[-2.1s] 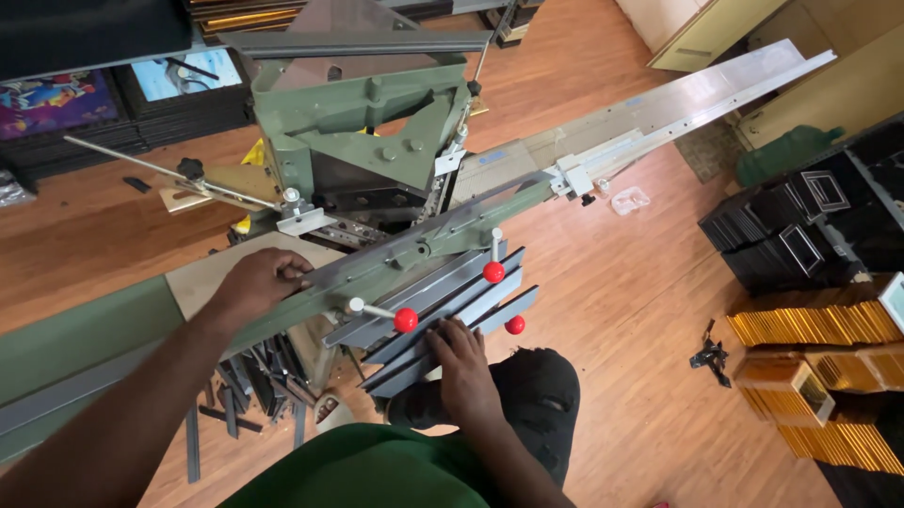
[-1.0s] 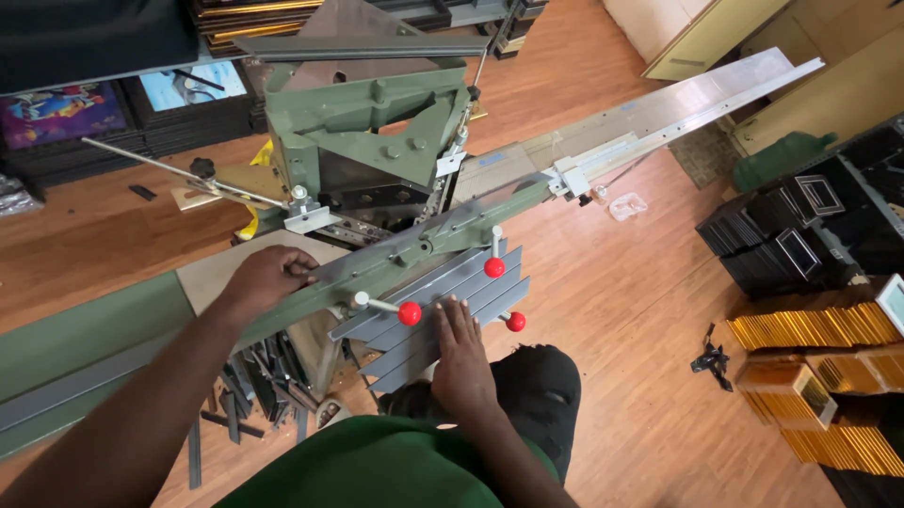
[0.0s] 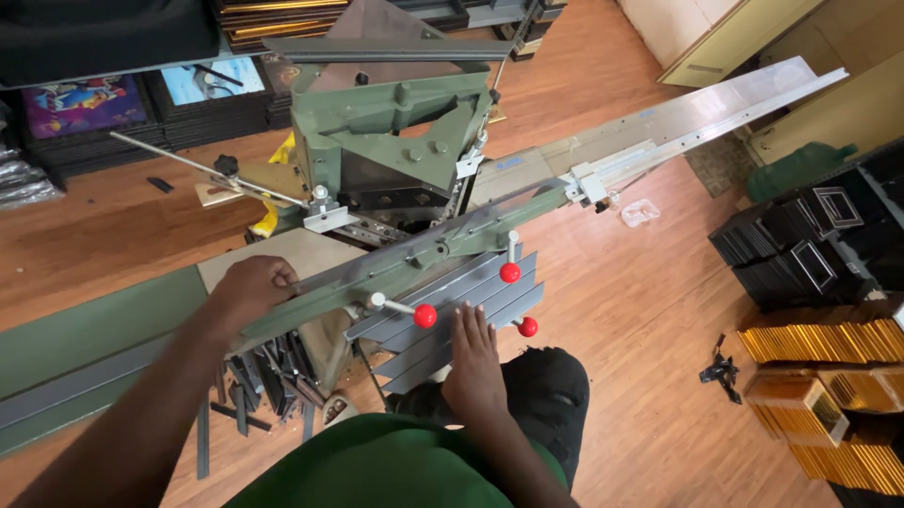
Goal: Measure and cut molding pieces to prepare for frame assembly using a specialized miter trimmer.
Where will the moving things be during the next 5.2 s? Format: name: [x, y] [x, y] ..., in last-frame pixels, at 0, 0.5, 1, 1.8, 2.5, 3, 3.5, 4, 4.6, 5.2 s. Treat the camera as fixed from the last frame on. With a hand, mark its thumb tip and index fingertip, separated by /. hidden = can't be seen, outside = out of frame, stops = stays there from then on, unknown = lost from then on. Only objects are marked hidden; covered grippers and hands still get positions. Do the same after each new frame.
lever with red ball knob: [527, 327] [521, 332] [523, 329] [519, 334] [532, 318] [538, 295] [534, 300] [539, 290] [538, 292] [538, 279]
green V-shaped trimmer blade head: [411, 151] [411, 151] [404, 161] [397, 184] [400, 195] [408, 181] [398, 190] [407, 191] [407, 186] [402, 207]
left hand: [293, 294]/[292, 284] [305, 281]/[310, 283] [309, 289]/[306, 282] [314, 287]/[303, 281] [314, 287]/[303, 282] [313, 291]/[302, 288] [312, 289]/[300, 284] [310, 287]/[302, 287] [307, 278]/[303, 283] [311, 288]/[302, 287]
right hand: [462, 366]/[460, 311] [527, 355]/[534, 318] [502, 321]/[505, 314] [496, 328]/[503, 326] [508, 315]/[515, 315] [512, 303]/[520, 302] [504, 297]/[513, 301] [514, 294]/[521, 295] [514, 298]/[517, 297] [512, 287]/[513, 285]

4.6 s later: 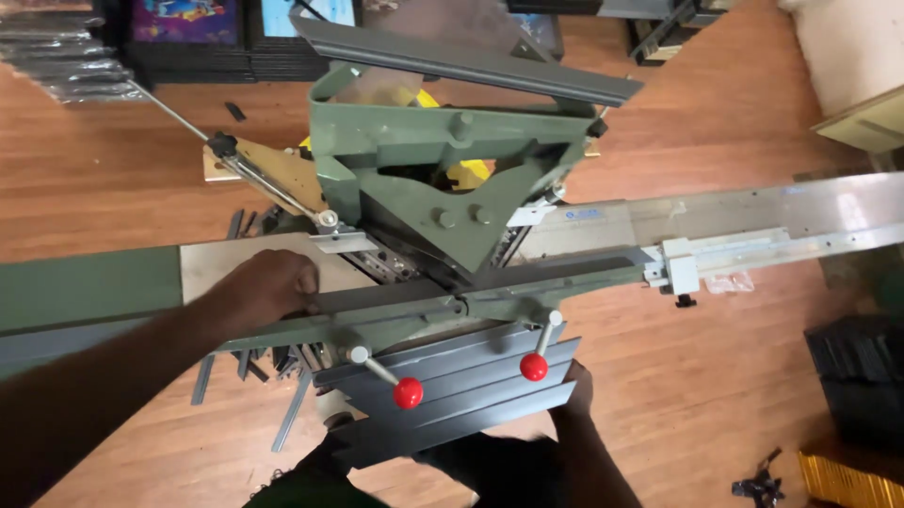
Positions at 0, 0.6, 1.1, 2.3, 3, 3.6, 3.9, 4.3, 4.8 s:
long gray molding strip: [333, 301] [329, 306] [327, 304] [166, 326] [158, 333] [159, 328] [156, 326] [283, 295] [329, 288]
short gray mitered molding piece: hidden [553, 268] [553, 268] [553, 268] [556, 271] [643, 262] [576, 409] [442, 424] [449, 414]
green V-shaped trimmer blade head: [462, 213] [448, 236] [466, 215] [446, 216] stops
left hand: [309, 296]/[305, 300] [312, 307]/[303, 302] [309, 301]/[306, 299] [301, 294]/[296, 289] [298, 298]/[293, 294] [299, 292]/[291, 289] [302, 290]/[295, 286] [273, 300]/[267, 291] [327, 277]/[338, 276]
right hand: [545, 366]/[549, 364] [547, 354]/[550, 349] [549, 352]/[553, 355] [600, 307]/[574, 251] [603, 285]/[556, 246] [667, 316]/[665, 313] [580, 420]/[570, 405] [462, 386]/[446, 409] [456, 413]/[445, 421]

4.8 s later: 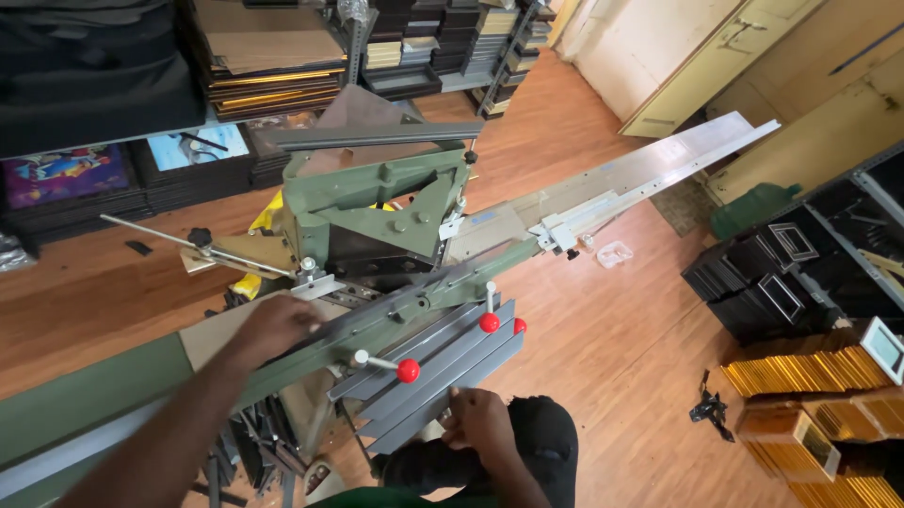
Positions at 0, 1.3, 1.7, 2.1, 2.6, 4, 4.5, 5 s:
lever with red ball knob: [520, 326] [520, 326] [519, 337] [498, 419] [512, 392] [522, 374] [526, 358] [530, 346]
green V-shaped trimmer blade head: [405, 219] [405, 219] [392, 235] [392, 230] [387, 248] [404, 233] [393, 251] [408, 237]
left hand: [314, 325]/[322, 323] [303, 337]/[324, 321] [306, 346]/[297, 344] [321, 349]/[309, 344] [323, 348]/[310, 346] [330, 341]/[313, 339] stops
right hand: [454, 389]/[448, 404] [507, 351]/[519, 324] [496, 343]/[497, 341] [485, 400]/[490, 392] [491, 382]/[497, 385] [496, 362]/[504, 364] [499, 353]/[506, 358] [505, 348]/[507, 347]

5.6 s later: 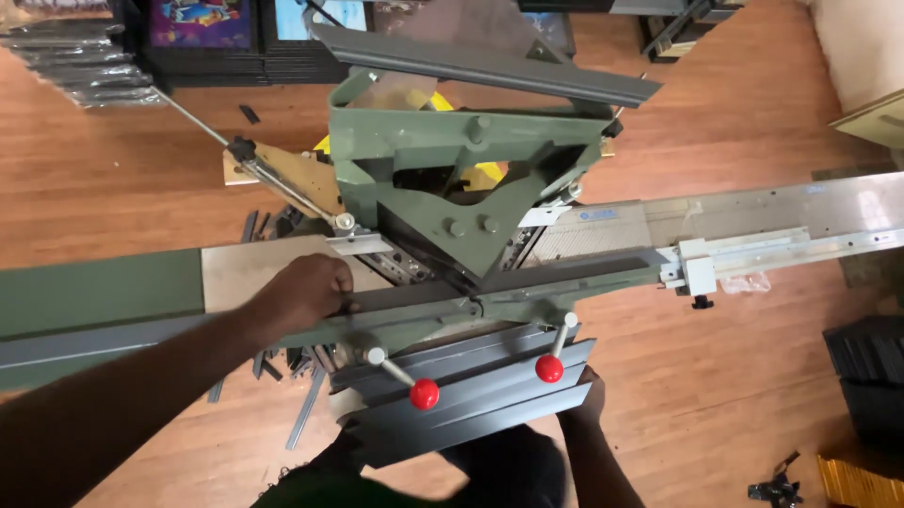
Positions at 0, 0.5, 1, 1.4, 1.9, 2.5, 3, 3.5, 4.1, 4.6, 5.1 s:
long gray molding strip: [357, 302] [355, 306] [232, 313] [221, 333] [206, 336] [207, 332] [224, 331] [293, 315] [294, 301] [371, 308] [349, 304]
short gray mitered molding piece: [569, 271] [569, 271] [569, 271] [569, 271] [559, 288] [708, 287] [470, 443] [471, 452] [465, 440] stops
lever with red ball knob: [585, 391] [591, 371] [570, 402] [555, 408] stops
green V-shaped trimmer blade head: [470, 222] [464, 234] [477, 199] [489, 196] stops
left hand: [353, 305]/[341, 293] [350, 311]/[336, 301] [349, 290]/[344, 283] [348, 293]/[332, 292] [336, 296]/[326, 292] [334, 293]/[324, 287] [340, 297]/[337, 291] [293, 316]/[302, 303] [263, 310]/[269, 292] [369, 297]/[386, 290] [326, 310]/[322, 300]
right hand: [557, 370]/[561, 370] [562, 354]/[561, 352] [552, 372]/[562, 367] [581, 388]/[593, 373] [603, 279]/[578, 255] [756, 347]/[756, 342] [469, 440]/[470, 433] [455, 443]/[451, 457] [490, 475]/[487, 474] [502, 465]/[498, 464] [522, 423]/[549, 395]

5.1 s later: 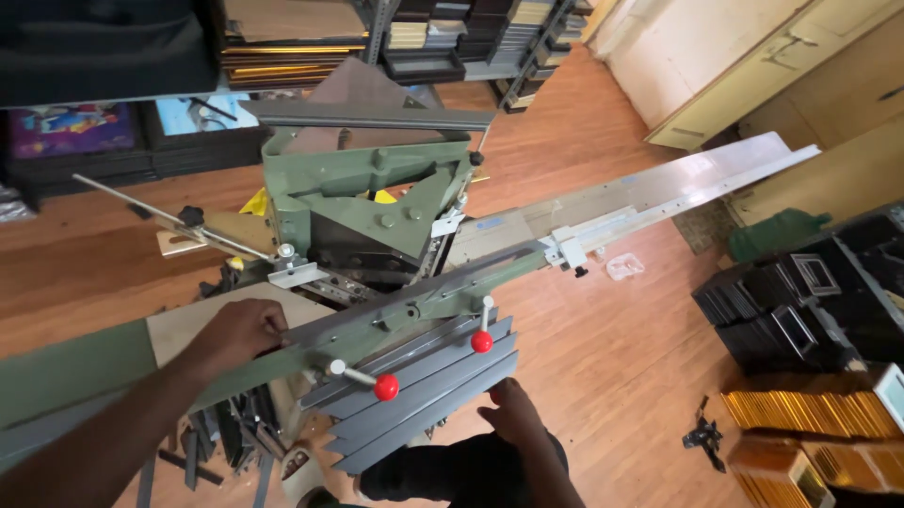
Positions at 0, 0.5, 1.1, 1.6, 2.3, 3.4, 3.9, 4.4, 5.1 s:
long gray molding strip: [304, 333] [298, 343] [301, 344] [300, 339] [300, 343] [299, 333] [299, 340] [286, 346] [277, 332]
lever with red ball knob: [501, 391] [506, 413] [508, 418] [518, 396] [502, 418] [528, 361] [512, 410] [531, 364] [495, 420]
green V-shaped trimmer blade head: [398, 214] [389, 238] [400, 234] [387, 253] [398, 233] [393, 238] [391, 244] [396, 253] [394, 227]
right hand: [482, 404]/[497, 374] [477, 397]/[484, 393] [482, 397]/[489, 392] [486, 374]/[496, 370] [474, 401]/[481, 395] [502, 350]/[500, 355] [488, 386]/[493, 381] [500, 351]/[496, 350] [478, 395]/[484, 395]

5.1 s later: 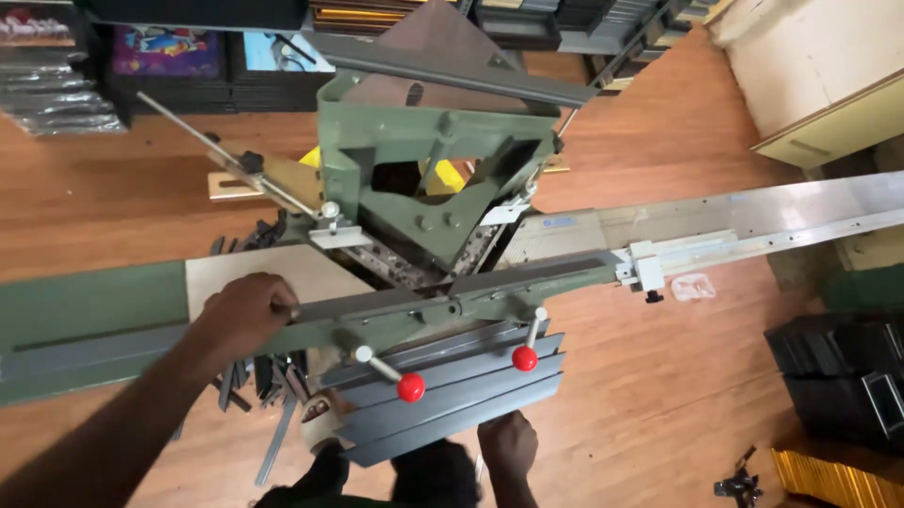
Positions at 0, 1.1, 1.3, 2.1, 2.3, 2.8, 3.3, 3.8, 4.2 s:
long gray molding strip: [297, 313] [177, 352] [172, 351] [254, 333] [314, 331] [359, 316] [422, 308] [420, 301] [415, 302]
short gray mitered molding piece: [537, 272] [515, 291] [535, 281] [452, 430] [448, 441] [447, 428] stops
green V-shaped trimmer blade head: [438, 217] [454, 206] stops
left hand: [297, 320]/[291, 314] [284, 314]/[269, 316] [283, 316]/[269, 316] [228, 337]/[231, 331] [287, 330]/[294, 323] [298, 320]/[311, 309] [359, 319]/[377, 306] [339, 315]/[346, 311] [346, 316]/[336, 315]
right hand: [493, 410]/[499, 410] [563, 282]/[540, 278] [587, 270]/[575, 265] [459, 430]/[443, 441] [446, 431]/[434, 454] [472, 468]/[465, 482] [474, 471]/[471, 484] [492, 467]/[489, 470] [469, 433]/[486, 424]

